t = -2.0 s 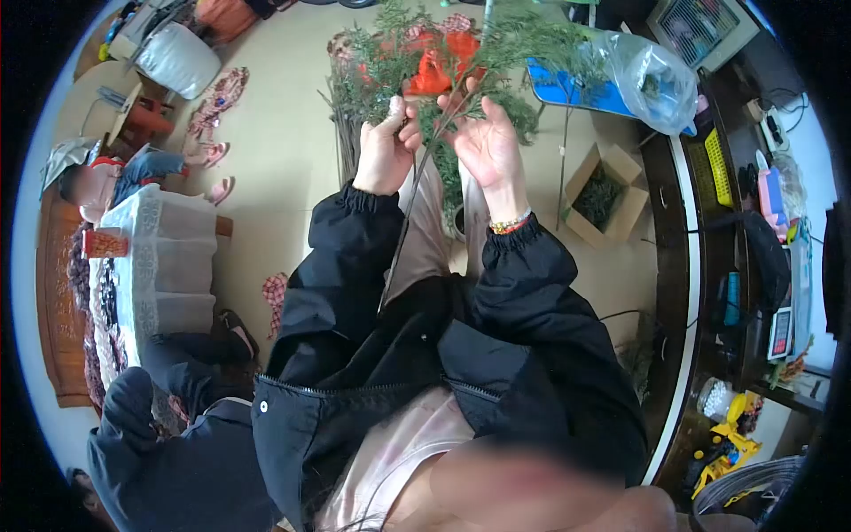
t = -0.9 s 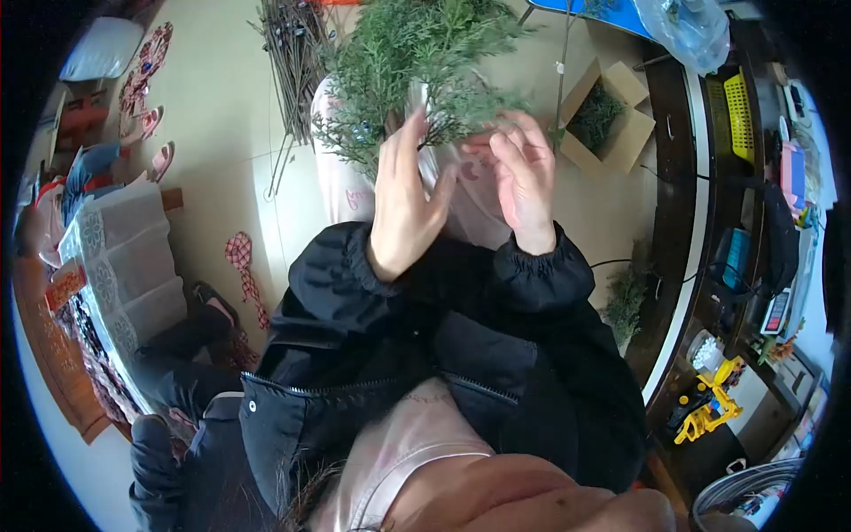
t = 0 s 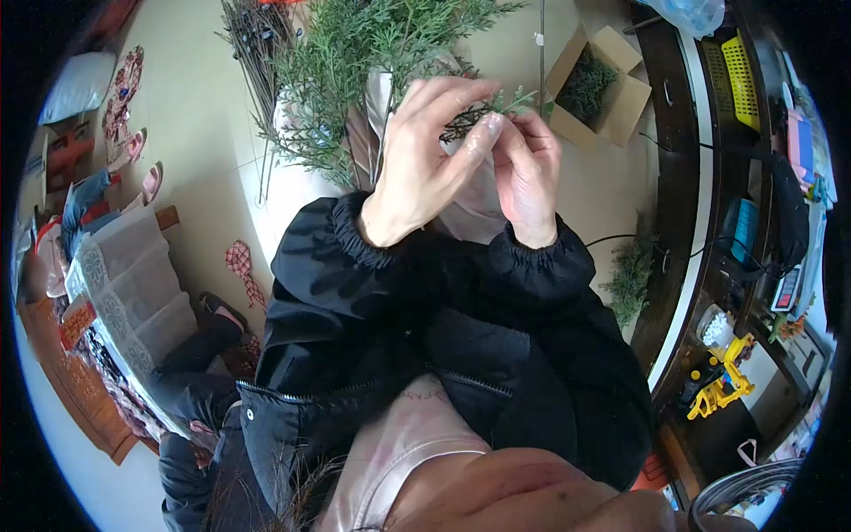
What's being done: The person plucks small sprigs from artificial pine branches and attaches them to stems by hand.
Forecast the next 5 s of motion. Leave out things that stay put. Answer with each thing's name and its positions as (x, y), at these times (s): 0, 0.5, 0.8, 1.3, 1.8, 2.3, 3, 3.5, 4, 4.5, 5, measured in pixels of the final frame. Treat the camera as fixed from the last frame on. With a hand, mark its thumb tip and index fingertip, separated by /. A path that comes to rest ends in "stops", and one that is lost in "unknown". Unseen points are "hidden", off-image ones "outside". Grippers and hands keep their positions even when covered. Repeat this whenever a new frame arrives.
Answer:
artificial pine branch with long brown stem: (379, 86) (375, 79) (376, 66) (352, 62) (190, 182) (227, 113) (227, 102) (232, 102) (240, 100) (246, 95) (245, 90)
left hand: (493, 126)/(489, 85) (492, 125)/(499, 105) (443, 104)/(452, 87) (268, 97)/(288, 86) (133, 332)/(126, 309) (160, 195)/(168, 182) (149, 198)/(157, 181) (149, 197)/(156, 178) (157, 194)/(160, 178) (158, 189)/(161, 172) (157, 179)/(162, 160)
right hand: (504, 123)/(500, 111) (490, 130)/(484, 114) (518, 130)/(513, 124) (556, 110)/(548, 102) (410, 157)/(411, 156) (419, 82)/(445, 62) outside (384, 57)/(387, 47) (445, 59)/(460, 47) (412, 79)/(418, 77) (418, 71)/(424, 72)

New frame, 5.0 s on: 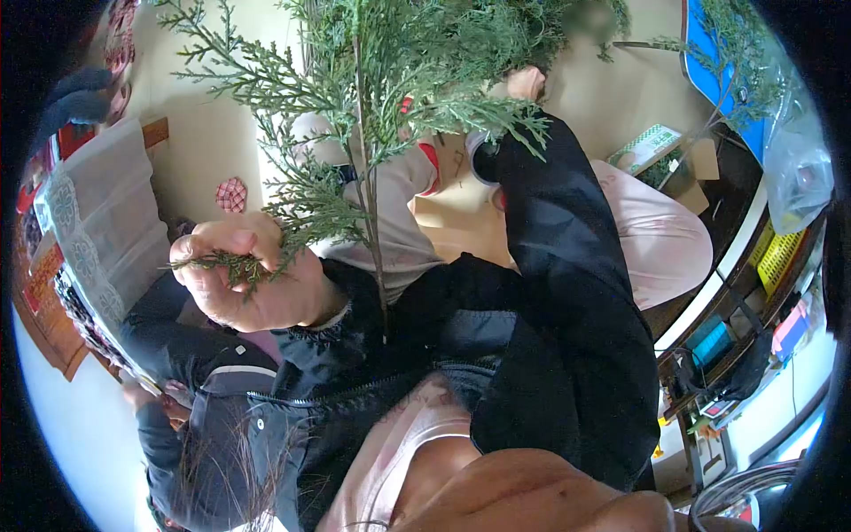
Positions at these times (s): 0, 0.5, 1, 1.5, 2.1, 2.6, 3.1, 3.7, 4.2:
artificial pine branch with long brown stem: (362, 120) (368, 131) (376, 127) (373, 137) (379, 263) (370, 353) (374, 337) (375, 330) (372, 323)
small green plastic bud: hidden hidden hidden hidden hidden (435, 365) (435, 352) (427, 347) (428, 350)
left hand: (186, 281)/(187, 239) (188, 295)/(189, 248) (197, 286)/(201, 243) (194, 294)/(198, 252) (371, 302)/(354, 272) (403, 384)/(397, 366) (421, 370)/(409, 357) (411, 358)/(405, 350) (413, 356)/(410, 348)
right hand: (509, 69)/(514, 72) (518, 22)/(520, 26) (521, 65)/(528, 55) (504, 74)/(508, 73) (652, 153)/(653, 138) (446, 376)/(439, 354) (450, 359)/(435, 340) (447, 359)/(435, 335) (438, 357)/(433, 340)

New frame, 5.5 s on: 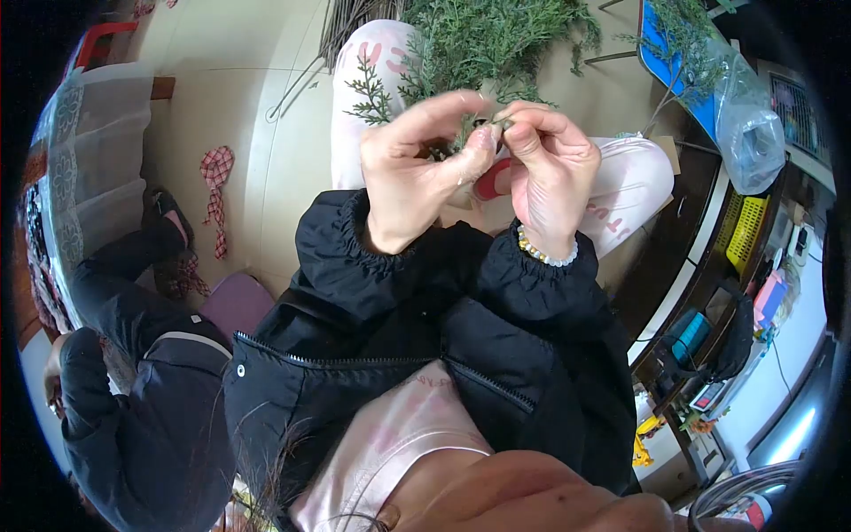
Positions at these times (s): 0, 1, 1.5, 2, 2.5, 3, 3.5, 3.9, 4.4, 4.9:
artificial pine branch with long brown stem: (449, 80) (444, 84) (450, 86) (449, 93) (443, 96) (451, 78) (456, 85) (461, 90) stops
left hand: (489, 131)/(486, 118) (480, 135)/(480, 121) (491, 135)/(483, 114) (483, 137)/(482, 124) (488, 149)/(483, 132) (492, 128)/(488, 110) (484, 133)/(487, 127) (492, 142)/(493, 131) (495, 136)/(495, 121) (502, 144)/(506, 127)
right hand: (509, 130)/(517, 113) (499, 124)/(503, 112) (519, 124)/(517, 108) (505, 130)/(509, 121) (503, 133)/(509, 124) (521, 115)/(518, 101) (507, 136)/(517, 121) (512, 142)/(520, 129) (516, 138)/(526, 119) (521, 138)/(535, 121)

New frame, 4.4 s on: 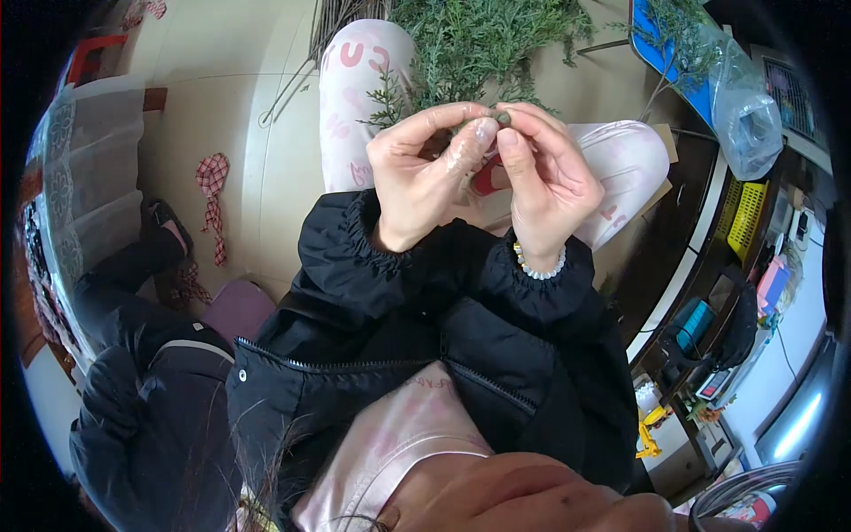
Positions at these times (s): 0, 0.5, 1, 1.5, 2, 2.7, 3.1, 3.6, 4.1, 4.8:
artificial pine branch with long brown stem: (452, 82) (452, 87) (458, 79) (445, 84) (353, 81) (373, 39) (382, 28) (389, 30) (380, 34) (356, 33)
left hand: (484, 131)/(483, 116) (492, 139)/(495, 121) (446, 104)/(475, 83) (546, 260)/(564, 201) (498, 237)/(507, 189) (442, 59)/(439, 15) (444, 40)/outside (390, 46)/(338, 40) (519, 77)/(525, 26) (483, 39)/(492, 23)
right hand: (506, 132)/(515, 112) (511, 131)/(524, 113) (528, 125)/(534, 101) (494, 165)/(454, 124) (501, 83)/(441, 105) (451, 100)/(434, 81) (478, 44)/(459, 40) (478, 78)/(474, 68) (479, 81)/(472, 74) (463, 101)/(474, 74)

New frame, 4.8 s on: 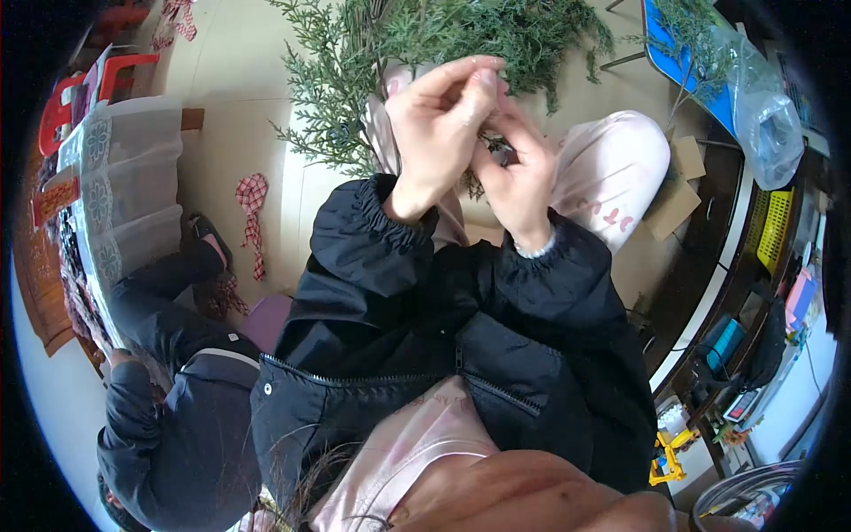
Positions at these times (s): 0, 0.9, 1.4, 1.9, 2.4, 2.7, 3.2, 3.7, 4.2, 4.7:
artificial pine branch with long brown stem: (372, 77) (371, 77) (365, 82) (359, 81) (378, 71) (375, 74) (378, 78) (388, 78) (400, 76) (399, 76)
small green plastic bud: hidden (526, 77) (529, 80) (531, 83) (533, 86) (520, 85) (532, 94) (536, 103) (540, 100) (556, 105)
left hand: (487, 77)/(495, 60) (491, 84)/(499, 81) (473, 76)/(483, 72) (457, 70)/(466, 64) (488, 79)/(497, 74) (490, 89)/(499, 79) (493, 97)/(496, 83) (507, 107)/(515, 98) (517, 106)/(522, 96) (519, 106)/(525, 96)
right hand: (477, 136)/(485, 110) (543, 83)/(534, 73) (500, 160)/(506, 162) (502, 164)/(507, 164) (531, 91)/(528, 76) (520, 96)/(516, 78) (540, 102)/(534, 84) (535, 116)/(542, 102) (537, 111)/(546, 95) (559, 109)/(562, 97)

